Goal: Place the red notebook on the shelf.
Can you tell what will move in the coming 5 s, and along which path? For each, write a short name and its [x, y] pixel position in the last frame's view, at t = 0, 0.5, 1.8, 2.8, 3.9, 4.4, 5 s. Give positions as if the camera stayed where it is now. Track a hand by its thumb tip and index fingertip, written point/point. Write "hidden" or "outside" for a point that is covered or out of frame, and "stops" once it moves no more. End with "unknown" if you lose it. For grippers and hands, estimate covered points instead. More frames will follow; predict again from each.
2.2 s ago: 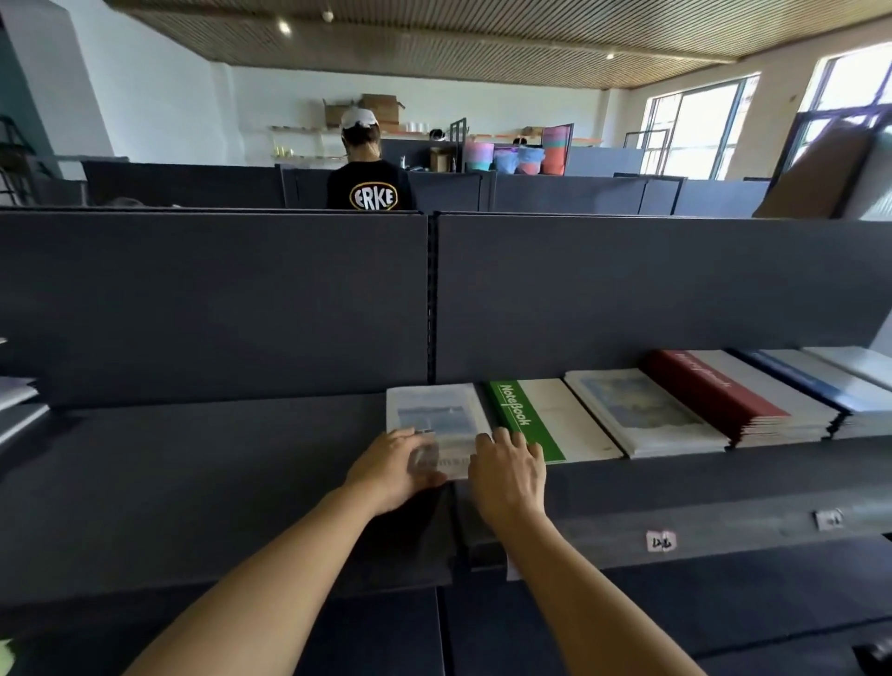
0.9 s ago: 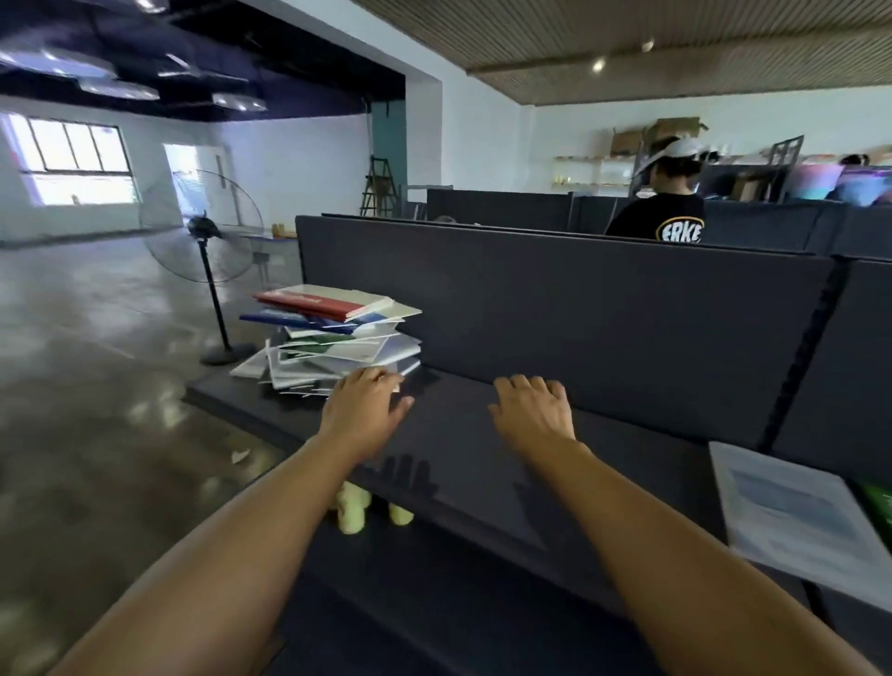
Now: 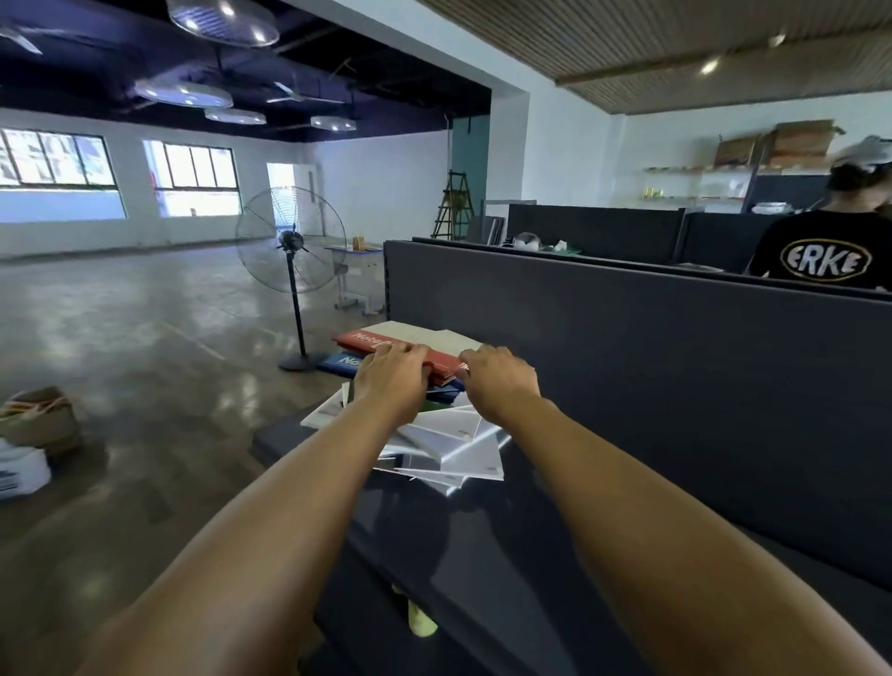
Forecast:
red and cream notebook: [439, 351] [428, 348] [562, 412] hidden hidden hidden hidden
left hand: [425, 359]/[423, 346] [413, 365]/[417, 355] [536, 421]/[580, 379] unknown
right hand: [465, 369]/[464, 356] [429, 372]/[459, 372] [598, 452]/[592, 405] unknown

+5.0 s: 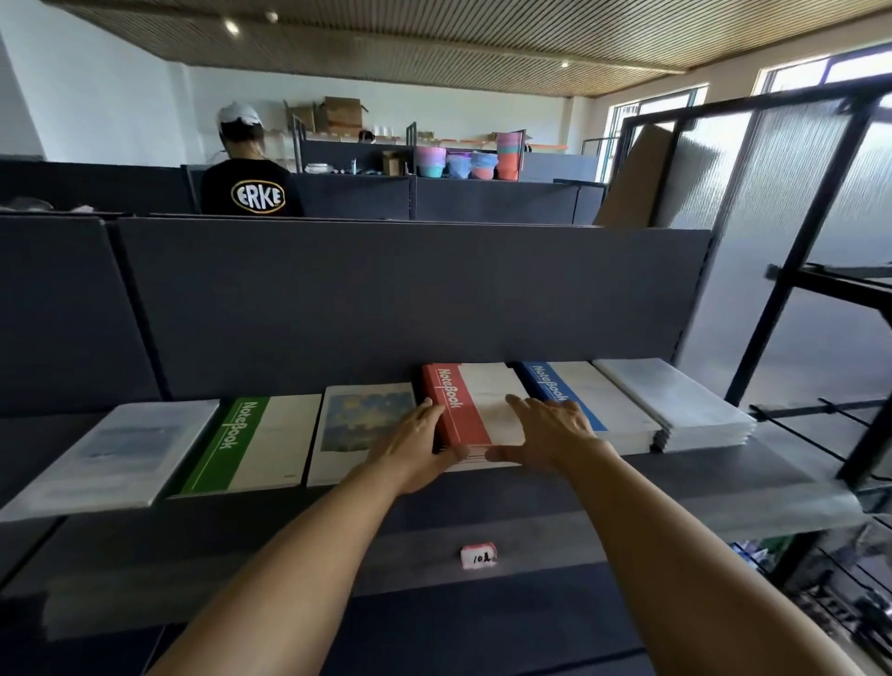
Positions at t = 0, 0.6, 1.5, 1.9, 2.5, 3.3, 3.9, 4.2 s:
left hand: [474, 443]/[444, 395] [483, 440]/[460, 393] [359, 456]/[325, 431] [154, 548]/[110, 520] outside outside outside outside
right hand: [482, 452]/[508, 394] [484, 446]/[499, 381] [389, 441]/[394, 418] [235, 515]/[253, 482] outside outside outside outside

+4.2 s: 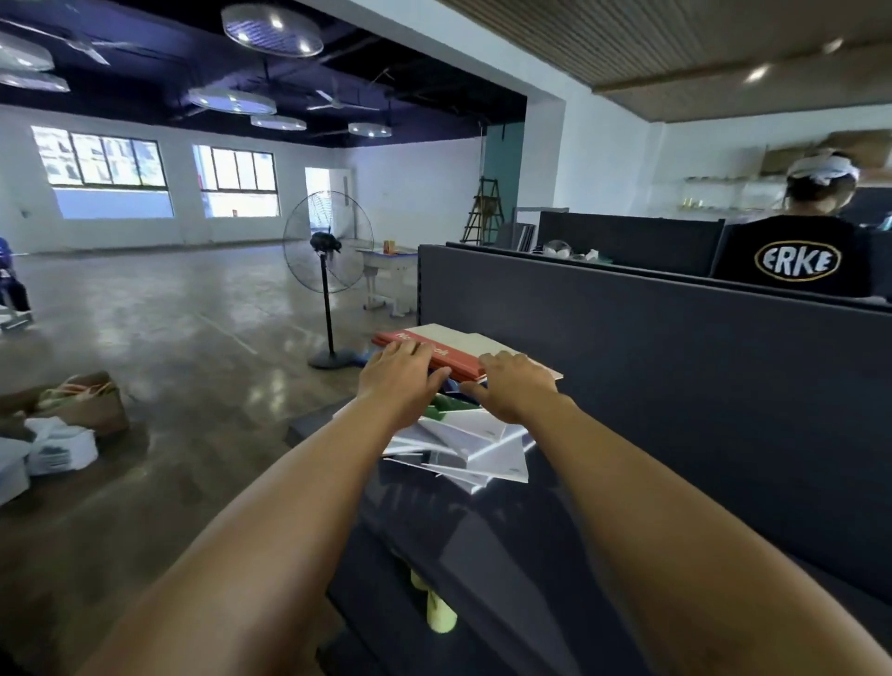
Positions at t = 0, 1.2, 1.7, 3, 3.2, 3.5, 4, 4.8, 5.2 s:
red and cream notebook: [453, 350] [472, 351] [542, 370] hidden hidden hidden hidden hidden hidden
left hand: [444, 363]/[427, 344] [454, 367]/[453, 324] [515, 387]/[518, 332] unknown
right hand: [461, 382]/[484, 361] [504, 369]/[501, 358] [603, 391]/[591, 370] unknown

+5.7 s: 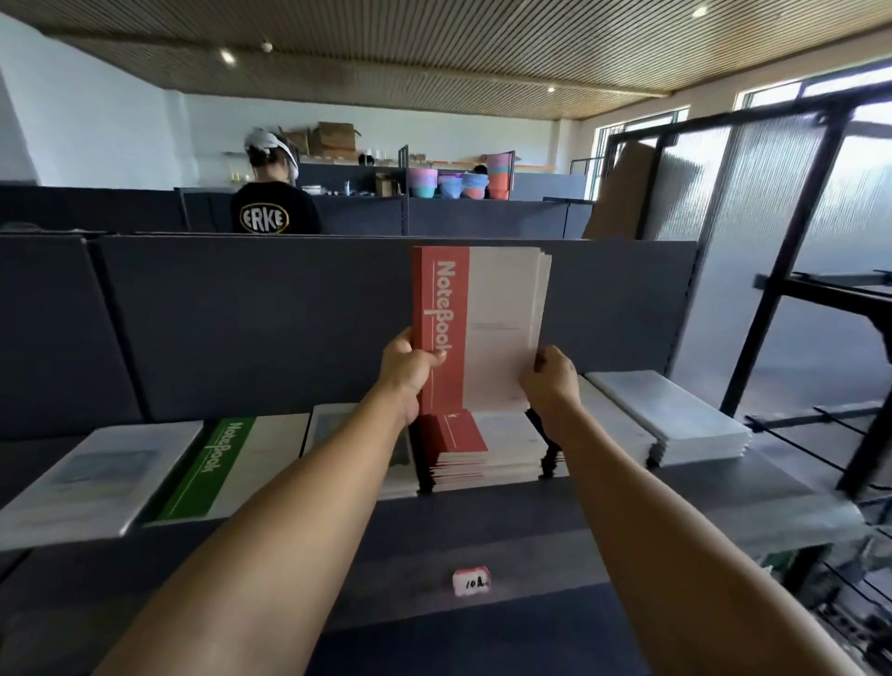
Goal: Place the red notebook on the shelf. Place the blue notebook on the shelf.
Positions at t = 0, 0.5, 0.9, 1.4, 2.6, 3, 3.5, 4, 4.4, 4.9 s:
red and cream notebook: [478, 330] [478, 384] [474, 408] [471, 409] [458, 407] stops
left hand: [445, 354]/[443, 329] [452, 397]/[442, 376] [462, 422]/[443, 382] [486, 466]/[455, 395] outside outside outside outside outside outside
right hand: [533, 371]/[527, 365] [522, 399]/[530, 387] [522, 423]/[529, 409] [514, 427]/[519, 411] [51, 547]/[82, 530] outside outside outside outside outside

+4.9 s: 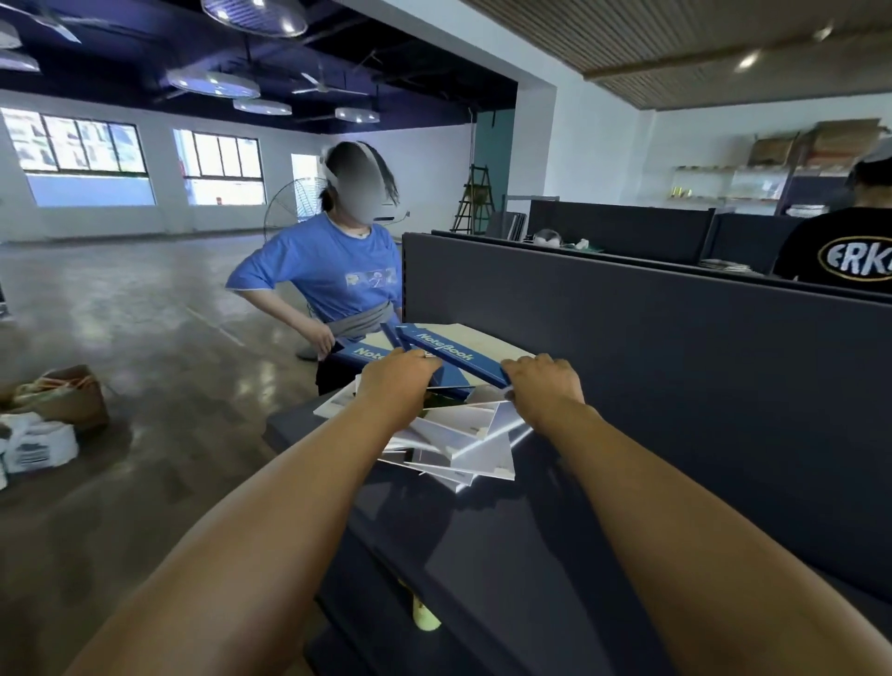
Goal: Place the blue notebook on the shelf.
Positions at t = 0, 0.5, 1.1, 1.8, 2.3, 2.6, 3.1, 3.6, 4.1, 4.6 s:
blue and cream notebooks: [466, 351] [464, 359] [577, 408] [886, 617] hidden hidden hidden hidden hidden hidden
left hand: [423, 384]/[440, 360] [428, 375]/[443, 372] [507, 434]/[514, 384] [673, 602]/[675, 520] outside unknown
right hand: [513, 387]/[509, 362] [511, 382]/[505, 372] [603, 447]/[581, 406] outside/[883, 598] unknown

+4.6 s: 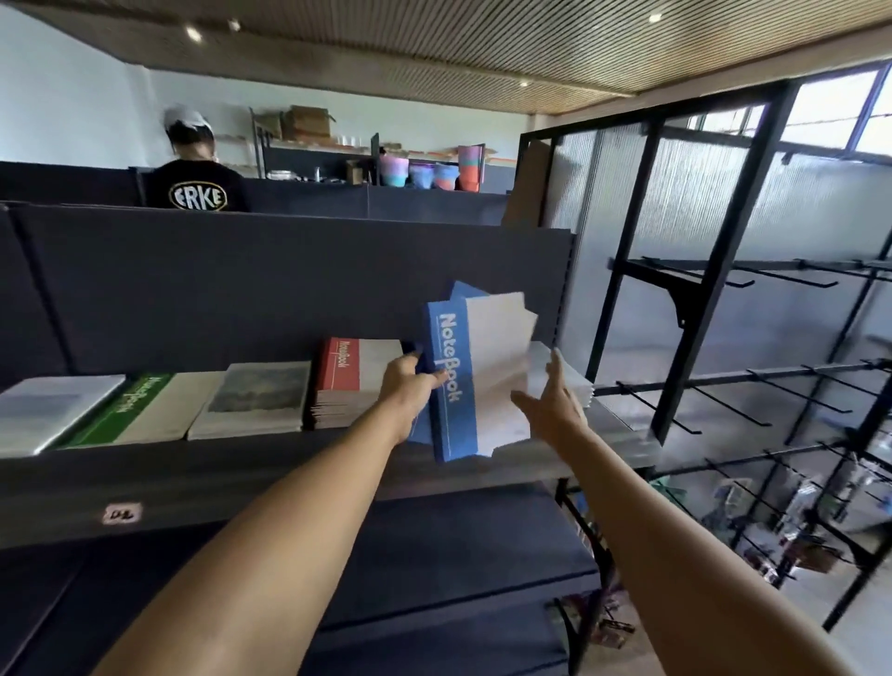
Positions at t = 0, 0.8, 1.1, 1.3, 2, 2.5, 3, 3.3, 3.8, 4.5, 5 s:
blue and cream notebooks: [477, 372] [476, 355] [478, 355] [470, 361] [464, 365] [465, 364] [460, 365] [462, 367] [462, 367] hidden hidden
left hand: [445, 370]/[441, 356] [452, 376]/[426, 343] [488, 388]/[477, 361] [459, 370]/[474, 364] [469, 392]/[464, 374] [447, 398]/[458, 373] [444, 411]/[455, 375] [456, 381]/[439, 357] [285, 437]/[250, 421] outside outside
right hand: [515, 395]/[552, 347] [522, 389]/[518, 381] [521, 373]/[517, 371] [509, 371]/[502, 373] [504, 375]/[500, 369] [491, 382]/[493, 366] [485, 381]/[492, 370] [474, 362]/[482, 359] [335, 404]/[339, 392] outside outside

